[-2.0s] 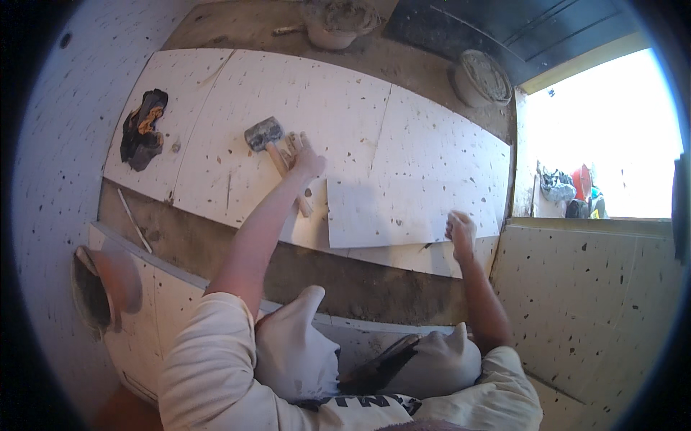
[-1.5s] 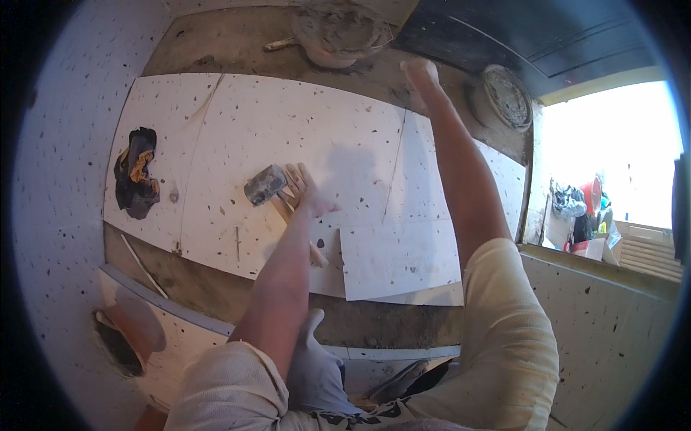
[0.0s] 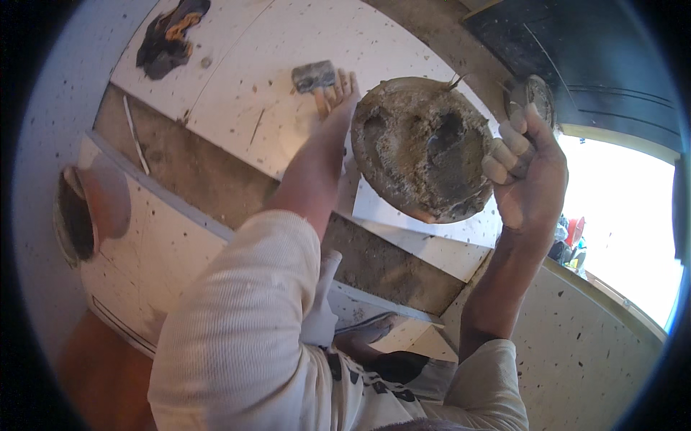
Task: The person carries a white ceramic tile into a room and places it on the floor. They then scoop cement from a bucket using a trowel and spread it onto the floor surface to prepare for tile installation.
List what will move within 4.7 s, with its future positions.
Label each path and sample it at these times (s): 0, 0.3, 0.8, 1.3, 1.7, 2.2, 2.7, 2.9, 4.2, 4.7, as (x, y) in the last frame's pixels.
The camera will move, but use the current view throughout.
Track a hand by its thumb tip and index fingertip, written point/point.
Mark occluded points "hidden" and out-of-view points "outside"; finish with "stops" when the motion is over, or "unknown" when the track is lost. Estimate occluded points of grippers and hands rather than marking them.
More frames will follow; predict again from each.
cement-filled bucket with wire handle: (423, 151) (304, 278) (224, 208) (234, 190) (218, 211) (218, 211) (218, 211) (218, 211) (274, 156) (272, 156)
trowel with wooden handle: (74, 189) (74, 189) (74, 189) (85, 169) (74, 204) (58, 201) (214, 202) (339, 177) (364, 133) (299, 176)
left hand: (363, 114)/(340, 85) (306, 88)/(314, 76) (83, 178)/(75, 178) (91, 160)/(83, 159) (73, 196)/(64, 200) (79, 191)/(56, 188) (261, 224)/(240, 204) (303, 187)/(286, 159) (239, 161)/(236, 166) (245, 166)/(242, 160)
right hand: (532, 110)/(529, 131) (422, 175)/(421, 203) (286, 122)/(290, 143) (293, 125)/(303, 129) (308, 120)/(322, 102) (155, 165)/(170, 164) (290, 243)/(274, 214) (389, 257)/(369, 213) (393, 167)/(401, 143) (313, 190)/(320, 192)

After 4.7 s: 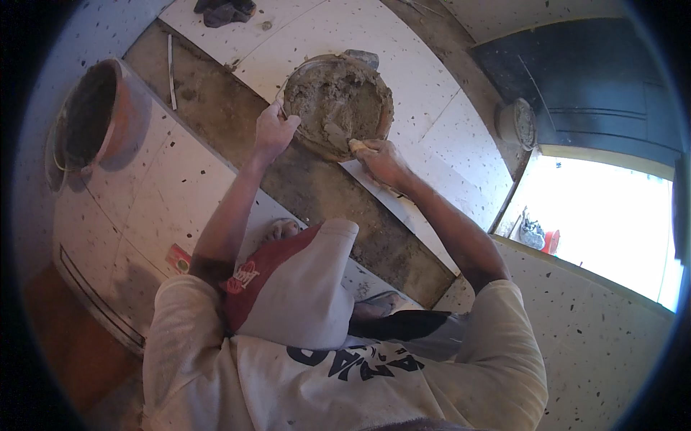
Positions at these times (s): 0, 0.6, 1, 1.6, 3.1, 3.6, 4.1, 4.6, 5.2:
cement-filled bucket with wire handle: (337, 107) (336, 106) (337, 107) (338, 107) (339, 125) stops
trowel with wooden handle: (345, 135) (368, 123) (384, 96) (371, 131) (409, 249) (399, 253) (383, 256) (388, 266) (397, 251)
left hand: (296, 117)/(291, 114) (294, 117)/(290, 94) (293, 117)/(287, 94) (294, 118)/(282, 91) (269, 118)/(262, 115) (297, 232)/(294, 225) (307, 253)/(303, 246) (326, 250)/(323, 240) (326, 246)/(322, 234)
right hand: (356, 150)/(356, 156) (397, 143)/(396, 123) (407, 120)/(405, 102) (387, 149)/(393, 144) (419, 271)/(420, 255) (406, 276)/(412, 264) (392, 274)/(395, 263) (398, 283)/(401, 272) (409, 270)/(412, 265)

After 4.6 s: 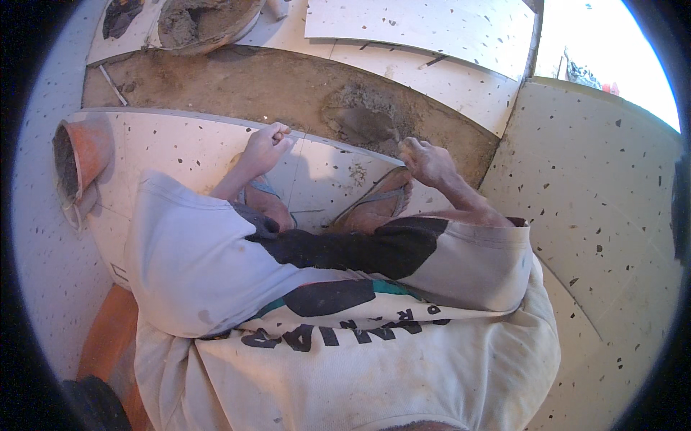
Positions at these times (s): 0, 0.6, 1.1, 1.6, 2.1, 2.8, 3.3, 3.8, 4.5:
trowel with wooden handle: (387, 137) (389, 115) (392, 121) (366, 142) (368, 133) (405, 129) (405, 130) (429, 151) (419, 104)
left hand: (289, 142)/(286, 132) (288, 137)/(284, 127) (282, 131)/(280, 124) (271, 118)/(271, 114) (271, 116)/(271, 111) (236, 100)/(238, 96) (176, 69)/(180, 66) (152, 42)/(159, 41) (167, 40)/(168, 42)
right hand: (405, 157)/(408, 142) (412, 135)/(419, 128) (417, 141)/(427, 143) (391, 148)/(396, 157) (392, 140)/(401, 130) (426, 148)/(437, 142) (426, 146)/(429, 162) (448, 162)/(455, 153) (443, 124)/(452, 114)

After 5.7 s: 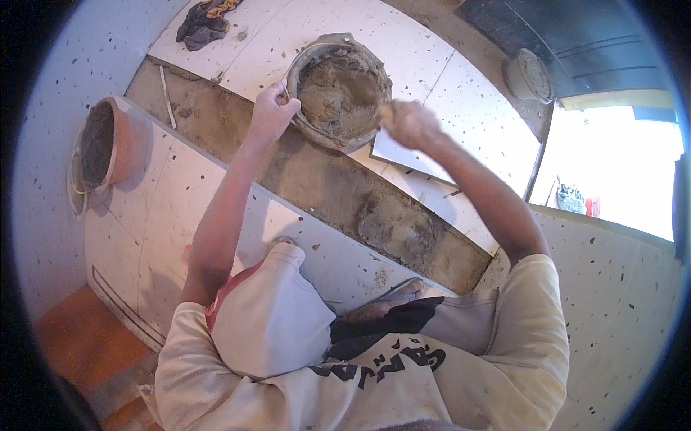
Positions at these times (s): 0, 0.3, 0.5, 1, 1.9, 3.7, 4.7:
cement-filled bucket with wire handle: (338, 94) (345, 96) (346, 98) (350, 101) (336, 104) (337, 103) (328, 102)
trowel with wooden handle: (369, 103) (350, 118) (347, 122) (352, 124) (439, 268) (452, 262) (447, 263)
left hand: (295, 99)/(294, 85) (299, 107)/(297, 91) (299, 106)/(296, 89) (292, 106)/(292, 92) (244, 99)/(244, 94) (240, 102)/(242, 99) (238, 103)/(239, 98)
right hand: (382, 114)/(396, 117) (350, 134)/(364, 144) (347, 138)/(355, 149) (362, 137)/(365, 147) (454, 285)/(460, 275) (457, 273)/(458, 281) (452, 270)/(459, 267)

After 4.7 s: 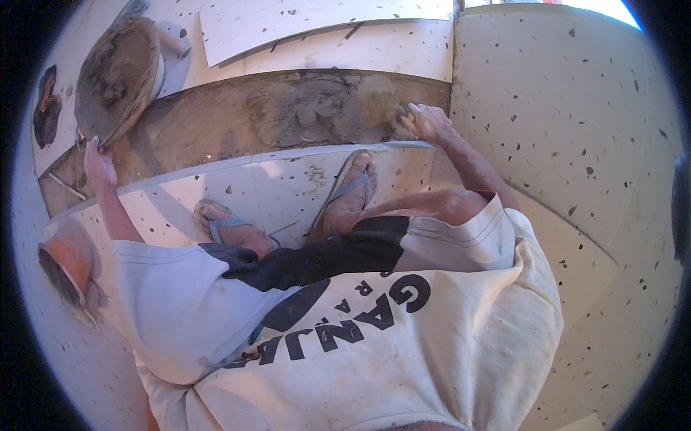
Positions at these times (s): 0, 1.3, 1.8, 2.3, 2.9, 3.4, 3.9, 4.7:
trowel with wooden handle: (395, 114) (367, 122) (367, 127) (368, 122) (361, 104) (375, 100) (402, 104) (362, 99)
right hand: (405, 119)/(413, 112) (385, 126)/(397, 138) (388, 130)/(396, 124) (387, 126)/(393, 115) (377, 115)/(388, 109) (386, 109)/(397, 107) (413, 114)/(420, 121) (380, 104)/(392, 111)

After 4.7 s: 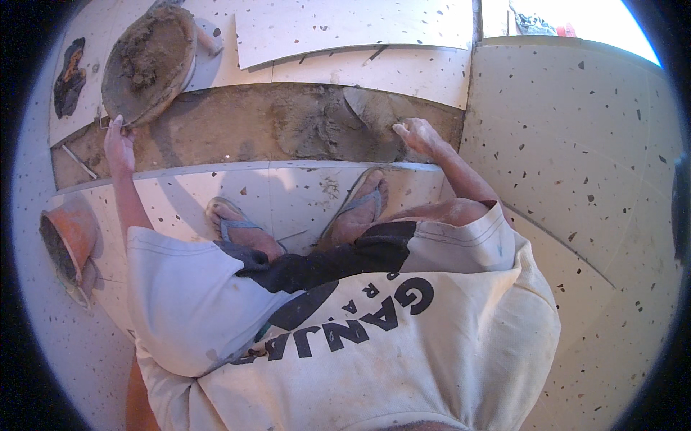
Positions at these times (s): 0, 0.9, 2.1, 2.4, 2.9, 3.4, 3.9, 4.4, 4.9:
cement-filled bucket with wire handle: (149, 66) (156, 66) (161, 57) (162, 57) (169, 53) (166, 53) (162, 57) (171, 55) (168, 75)
trowel with wooden handle: (380, 119) (392, 108) (179, 4) (209, 36) (196, 45) (196, 33) (199, 17) (198, 48) (230, 57)
left hand: (118, 120)/(119, 113) (126, 111)/(126, 104) (138, 95)/(128, 89) (139, 97)/(135, 85) (143, 92)/(136, 80) (140, 92)/(133, 82) (139, 95)/(133, 84) (141, 89)/(129, 81) (133, 104)/(133, 98)
right hand: (397, 125)/(407, 133) (412, 126)/(417, 118) outside (221, 31)/(235, 25) (220, 50)/(217, 38) (208, 31)/(211, 16) (229, 22)/(228, 9) (211, 38)/(220, 31) (270, 49)/(269, 39)

